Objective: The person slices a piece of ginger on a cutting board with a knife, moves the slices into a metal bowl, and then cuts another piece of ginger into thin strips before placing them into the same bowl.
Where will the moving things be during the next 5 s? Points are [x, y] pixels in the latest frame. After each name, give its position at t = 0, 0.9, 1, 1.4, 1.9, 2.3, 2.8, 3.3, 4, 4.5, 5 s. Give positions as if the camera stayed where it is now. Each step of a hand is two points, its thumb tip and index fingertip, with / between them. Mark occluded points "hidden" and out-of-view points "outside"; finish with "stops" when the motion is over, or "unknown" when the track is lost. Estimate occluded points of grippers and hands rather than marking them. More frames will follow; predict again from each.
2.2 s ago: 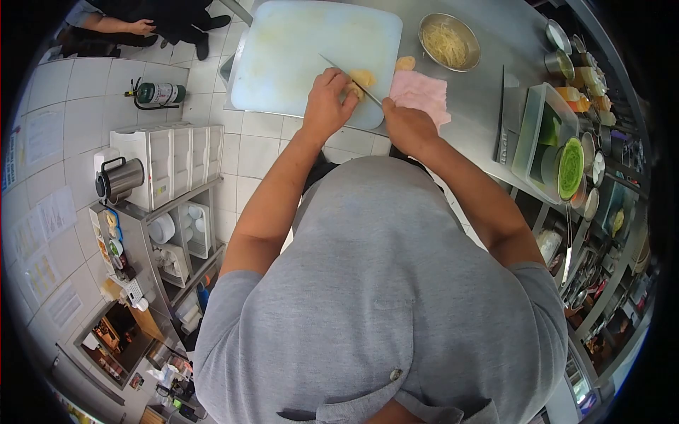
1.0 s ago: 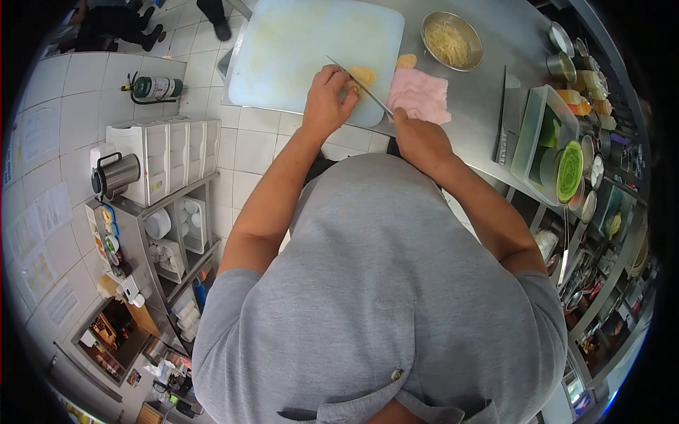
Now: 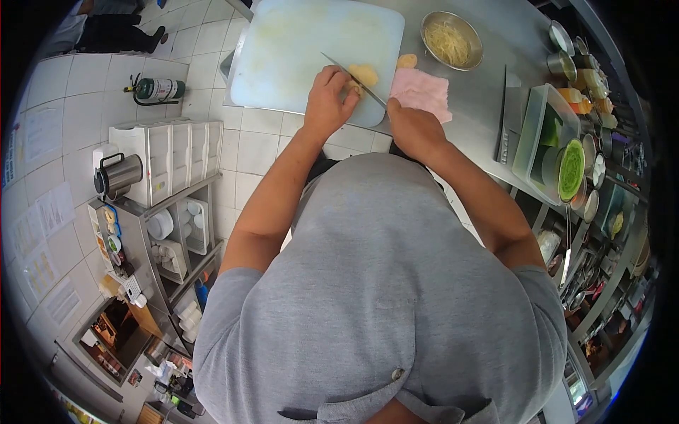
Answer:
right hand: [399, 121]/[399, 114] [398, 121]/[395, 113] [401, 122]/[398, 113] [412, 140]/[413, 128] [395, 120]/[393, 113] [408, 127]/[404, 117] [405, 131]/[404, 123] [404, 127]/[403, 118] [397, 122]/[396, 116] [410, 133]/[408, 122] [411, 136]/[408, 123]

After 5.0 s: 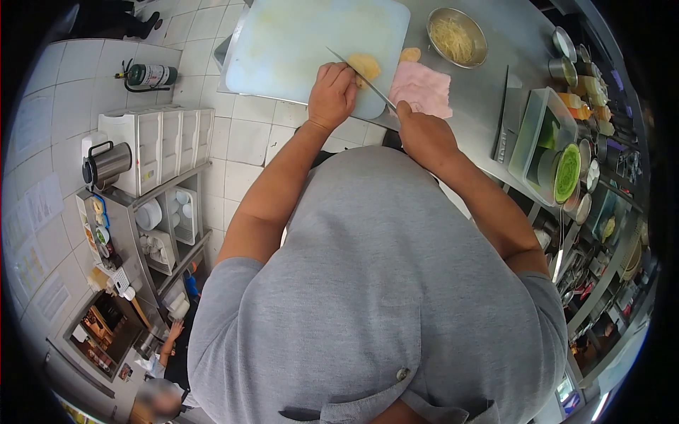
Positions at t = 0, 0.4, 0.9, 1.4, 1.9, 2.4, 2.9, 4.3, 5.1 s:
right hand: [413, 131]/[410, 117] [395, 113]/[394, 106] [412, 130]/[409, 118] [401, 117]/[399, 109] [412, 129]/[412, 120] [406, 125]/[404, 115] [406, 119]/[404, 110] [406, 125]/[404, 115] [391, 117]/[390, 112]

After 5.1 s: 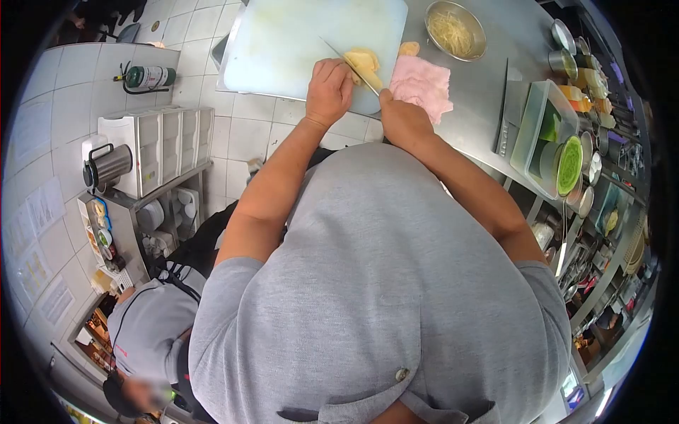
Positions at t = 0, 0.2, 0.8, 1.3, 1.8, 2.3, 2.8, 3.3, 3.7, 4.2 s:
long kitchen knife with black handle: [363, 79] [365, 78] [383, 74] [388, 82] [406, 76] [406, 79] [405, 78] [408, 112] [409, 105] [409, 95]
peeled ginger chunk: [355, 78] [348, 73] [282, 39] [273, 35] stops
left hand: [349, 73]/[349, 68] [352, 74]/[345, 68] [281, 35]/[273, 26] [358, 78]/[364, 70] [362, 70]/[358, 72] [361, 80]/[350, 69] [351, 64]/[344, 62] [332, 57]/[332, 51] [332, 50]/[332, 49] [346, 64]/[342, 59]
right hand: [391, 111]/[390, 107] [398, 109]/[395, 105] [418, 116]/[417, 92] [421, 119]/[419, 93] [421, 111]/[423, 93] [420, 115]/[422, 98] [421, 115]/[422, 99] [439, 142]/[441, 141] [441, 141]/[443, 140] [435, 134]/[438, 131]

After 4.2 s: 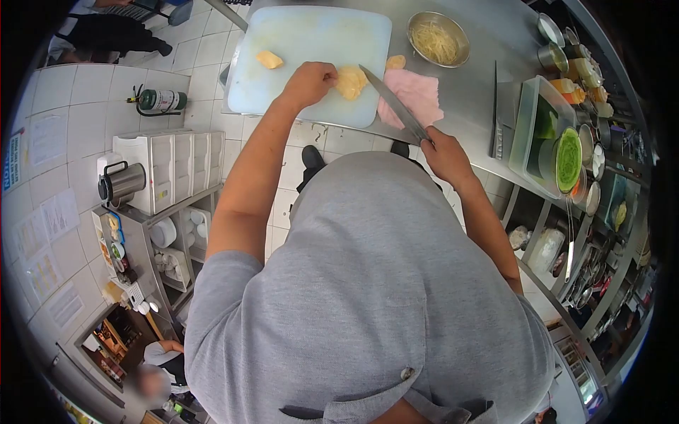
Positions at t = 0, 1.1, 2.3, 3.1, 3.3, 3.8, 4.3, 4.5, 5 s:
long kitchen knife with black handle: [397, 106] [400, 109] [403, 109] [400, 109] [397, 108] [382, 106] [370, 108] stops
pile of thin ginger slices: [350, 82] [357, 82] [358, 86] [351, 90] [348, 89] [354, 95] [356, 99] [357, 100] hidden
left hand: [335, 82]/[332, 78] [353, 82]/[354, 73] [357, 93]/[360, 78] [357, 103]/[349, 68] [350, 95]/[342, 62] [353, 110]/[357, 86] [352, 97]/[357, 92] stops
right hand: [425, 141]/[428, 139] [425, 143]/[428, 141] [429, 144]/[433, 142] [426, 149]/[427, 138] [423, 153]/[424, 141] [395, 143]/[399, 131] [386, 152]/[390, 143] [387, 151]/[389, 143] [385, 146]/[388, 137]

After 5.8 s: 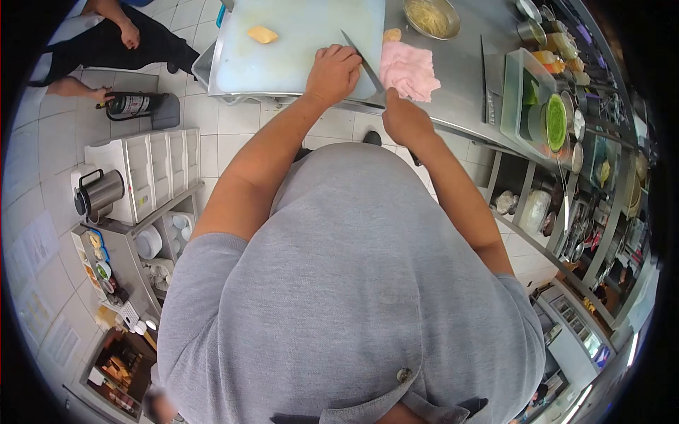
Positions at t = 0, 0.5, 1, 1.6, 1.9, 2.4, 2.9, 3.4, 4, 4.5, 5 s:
long kitchen knife with black handle: [371, 74] [380, 87] [376, 89] [371, 77] [369, 78] [373, 81] [368, 83] [366, 76] [370, 81] [363, 75] [364, 73]
right hand: [392, 116]/[395, 107] [395, 123]/[398, 112] [393, 129]/[396, 120] [389, 112]/[391, 103] [384, 116]/[388, 104] [390, 117]/[393, 108] [386, 119]/[390, 108] [382, 108]/[384, 99] [389, 115]/[390, 108] [384, 110]/[385, 103] [383, 105]/[384, 95]

